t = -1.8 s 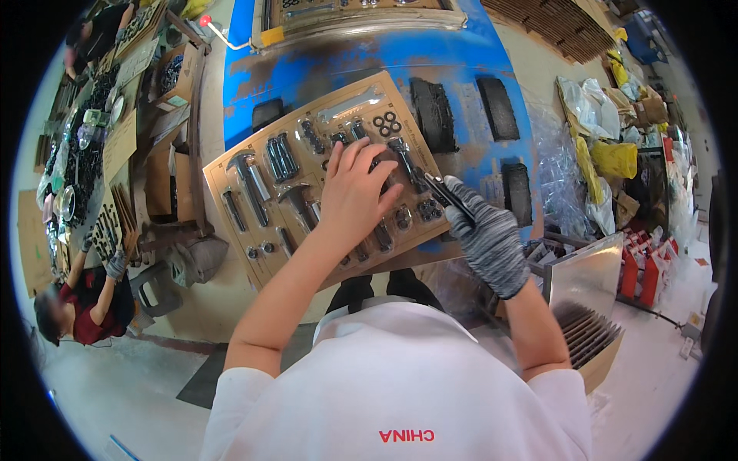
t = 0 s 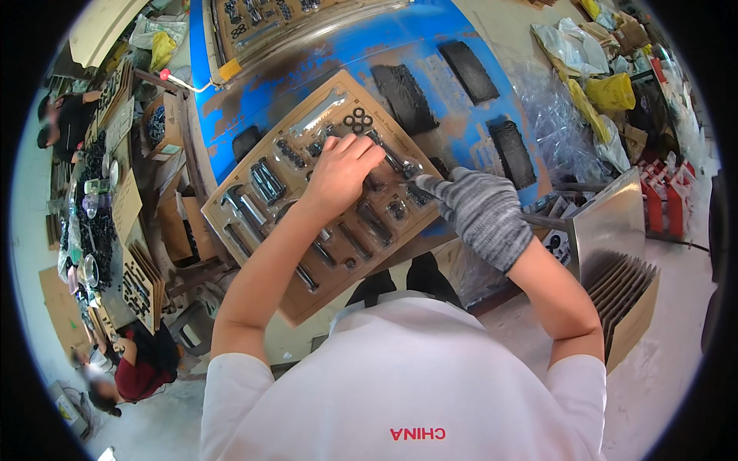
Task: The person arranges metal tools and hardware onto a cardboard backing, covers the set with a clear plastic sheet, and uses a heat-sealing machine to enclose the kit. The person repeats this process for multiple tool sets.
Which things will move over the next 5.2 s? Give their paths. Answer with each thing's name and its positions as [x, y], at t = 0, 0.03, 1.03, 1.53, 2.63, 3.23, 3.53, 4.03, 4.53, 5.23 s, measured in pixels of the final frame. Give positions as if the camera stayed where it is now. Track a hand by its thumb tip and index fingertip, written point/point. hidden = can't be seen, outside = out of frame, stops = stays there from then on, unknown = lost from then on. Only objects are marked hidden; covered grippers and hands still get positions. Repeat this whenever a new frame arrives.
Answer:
black utility knife: [424, 181] [429, 184] [447, 163] [452, 170] [441, 241] [409, 195] [362, 127] [429, 134] [356, 167] [330, 197]
plastic-sealed cardboard hardware kit: [331, 196] [331, 196] [327, 191] [327, 193] [320, 203] [321, 208] [317, 205] [319, 200] [314, 209] [312, 209]
left hand: [364, 163]/[372, 162] [364, 163]/[372, 161] [139, 223]/[118, 243] [372, 204]/[349, 163] [345, 211]/[320, 184] [345, 212]/[321, 183] [343, 212]/[320, 183] [343, 212]/[320, 181] [319, 222]/[286, 200] [298, 223]/[273, 205]
right hand: [439, 201]/[426, 182] [445, 201]/[433, 182] [447, 170]/[447, 167] [460, 174]/[464, 181] [439, 237]/[420, 221] [413, 188]/[399, 168] [387, 123]/[367, 113] [437, 130]/[439, 130] [370, 172]/[356, 154] [344, 202]/[337, 184]

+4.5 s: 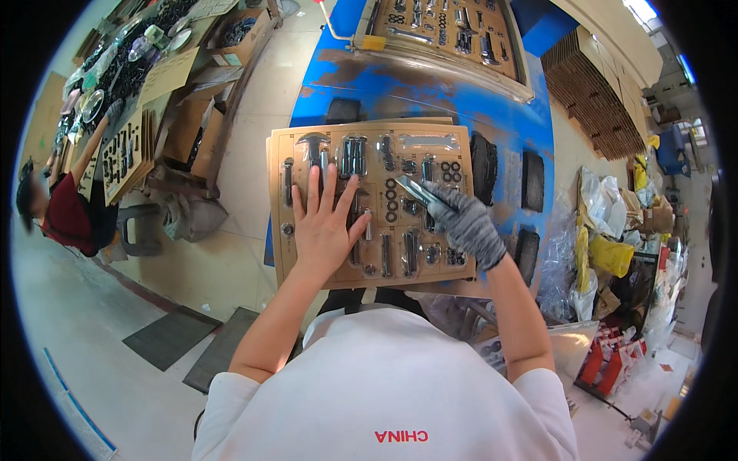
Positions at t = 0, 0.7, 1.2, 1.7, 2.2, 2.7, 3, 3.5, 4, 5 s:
black utility knife: [420, 194] [388, 202] [385, 212] [408, 252] [406, 279] [357, 157] [353, 165] [320, 190] [343, 242] [399, 257]
left hand: [366, 215]/[354, 180] [349, 204]/[338, 176] [348, 202]/[339, 174] [348, 202]/[338, 174] [348, 201]/[338, 175] [293, 214]/[284, 187] [291, 212]/[283, 186] [279, 210]/[274, 186] [280, 209]/[276, 185] [281, 164]/[274, 140]
right hand: [430, 205]/[426, 184] [399, 213]/[397, 196] [394, 228]/[394, 206] [411, 256]/[410, 237] [418, 293]/[411, 273] [360, 171]/[363, 160] [355, 184]/[353, 175] [325, 206]/[323, 188] [349, 253]/[345, 234] [392, 283]/[406, 272]

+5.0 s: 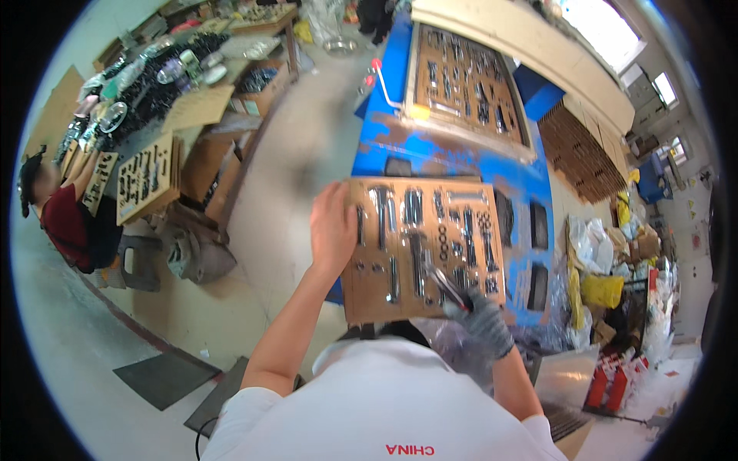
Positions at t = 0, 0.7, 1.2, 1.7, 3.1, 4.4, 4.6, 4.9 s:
black utility knife: [450, 289] [405, 260] [438, 286] [381, 257] [453, 221] [321, 110] [277, 90] [236, 88]
plastic-sealed cardboard hardware kit: [423, 245] [400, 238] [402, 243] [399, 242] [403, 247] [240, 143] [218, 128] [206, 123]
left hand: [353, 207]/[347, 185] [323, 284]/[317, 280] [326, 294]/[323, 290] [329, 256]/[332, 257] [345, 255]/[350, 251] [191, 165]/[190, 155] [176, 153]/[171, 149] [184, 146]/[176, 148]
right hand: [446, 310]/[455, 302] [418, 276]/[419, 255] [443, 300]/[445, 278] [393, 272]/[395, 251] [458, 231]/[458, 217] [312, 129]/[315, 125] [272, 103]/[275, 100] [234, 96]/[234, 95]

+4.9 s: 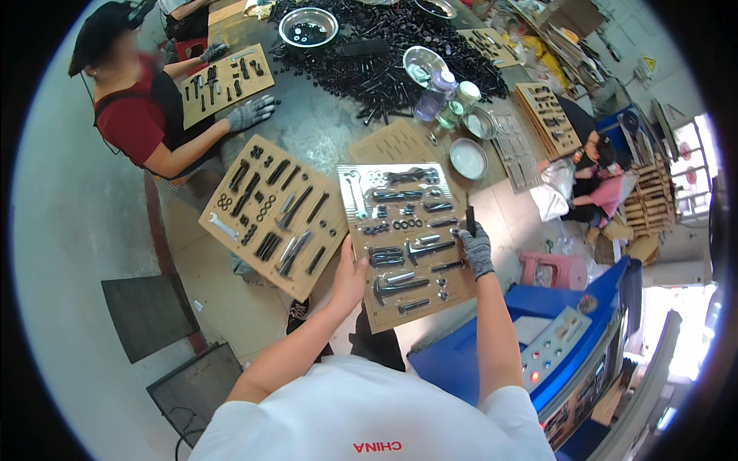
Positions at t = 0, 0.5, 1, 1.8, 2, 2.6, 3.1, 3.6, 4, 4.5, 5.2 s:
black utility knife: [470, 222] [474, 178] [497, 183] hidden hidden hidden hidden [306, 139] [377, 254] [461, 391] outside
plastic-sealed cardboard hardware kit: [408, 240] [411, 201] [429, 204] [440, 237] [445, 234] [435, 223] [377, 218] [276, 211] stops
left hand: [362, 261]/[350, 236] [375, 236]/[356, 219] [376, 243]/[364, 226] [306, 241]/[299, 232] [305, 246]/[299, 238] [182, 315]/[152, 322] [317, 255]/[317, 245] [247, 255]/[238, 255] [248, 263]/[240, 263] [345, 228]/[350, 211] outside
right hand: [461, 231]/[461, 224] [463, 194]/[464, 190] [497, 195]/[483, 191] [490, 238]/[476, 237] [490, 240]/[477, 238] [482, 225]/[468, 225] [433, 174]/[419, 179] [303, 153]/[309, 155] [300, 164]/[302, 157] [451, 390]/[450, 391] outside

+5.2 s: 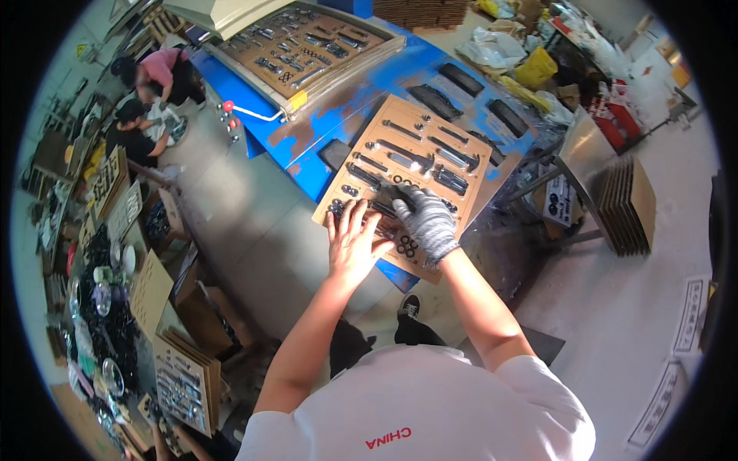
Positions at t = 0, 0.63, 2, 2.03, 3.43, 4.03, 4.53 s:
black utility knife: [395, 194] [375, 260] [485, 263] [486, 273] [438, 228] [430, 207] [475, 221]
plastic-sealed cardboard hardware kit: [406, 182] [418, 191] [426, 180] stops
left hand: [392, 244]/[377, 217] [344, 244]/[341, 231] [406, 247]/[405, 230] [406, 245]/[405, 230] [388, 246]/[381, 234] stops
right hand: [400, 204]/[405, 188] [390, 279]/[388, 257] [498, 260]/[491, 257] [498, 270]/[491, 266] [440, 238]/[442, 220] [429, 219]/[432, 201] [483, 235]/[487, 217]

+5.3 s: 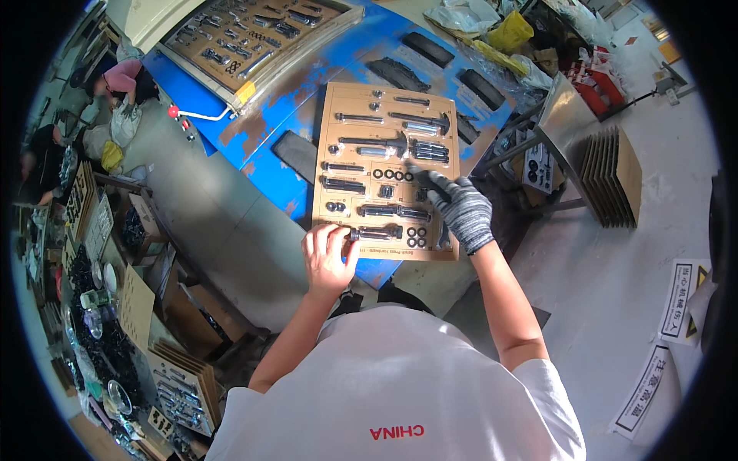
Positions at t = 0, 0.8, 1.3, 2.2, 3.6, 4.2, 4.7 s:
black utility knife: [430, 183] [426, 158] [380, 126] [440, 121] [448, 204] [407, 196] [397, 207]
plastic-sealed cardboard hardware kit: [389, 169] [386, 169] [351, 167] [365, 160] [359, 165] [358, 169] [355, 172]
left hand: [356, 243]/[347, 230] [370, 241]/[367, 228] [362, 173]/[343, 153] [362, 174]/[350, 150] [363, 171]/[350, 150] [295, 215]/[269, 208] [311, 223]/[290, 213]
right hand: [435, 194]/[438, 174] [425, 168]/[427, 158] [395, 129]/[390, 124] [458, 122]/[448, 121] [459, 210]/[451, 195] [424, 210]/[418, 194] [412, 214]/[405, 201]

